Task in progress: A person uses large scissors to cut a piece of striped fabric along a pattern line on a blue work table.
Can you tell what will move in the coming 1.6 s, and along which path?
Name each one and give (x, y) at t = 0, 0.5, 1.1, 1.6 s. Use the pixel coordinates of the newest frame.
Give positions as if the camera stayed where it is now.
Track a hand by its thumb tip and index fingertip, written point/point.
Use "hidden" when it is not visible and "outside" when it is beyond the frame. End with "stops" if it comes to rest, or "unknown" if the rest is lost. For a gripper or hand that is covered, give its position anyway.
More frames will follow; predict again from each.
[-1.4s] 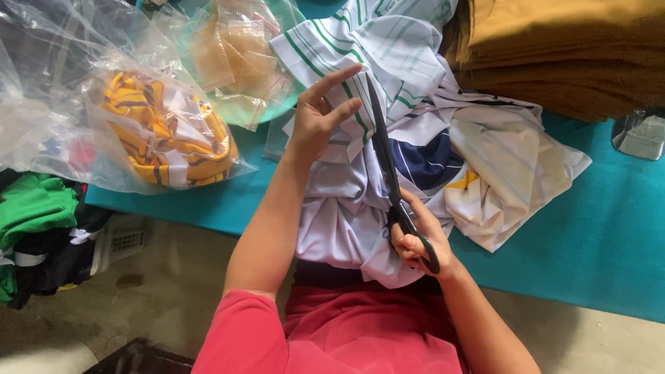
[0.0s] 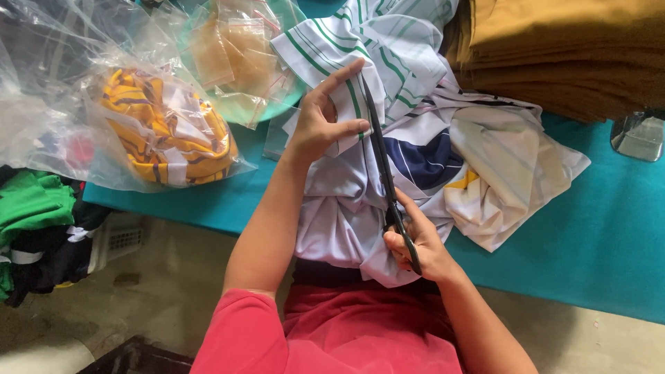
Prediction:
left hand: (370, 124)/(361, 66) (358, 100)/(360, 74) (361, 103)/(359, 71) (359, 107)/(355, 70)

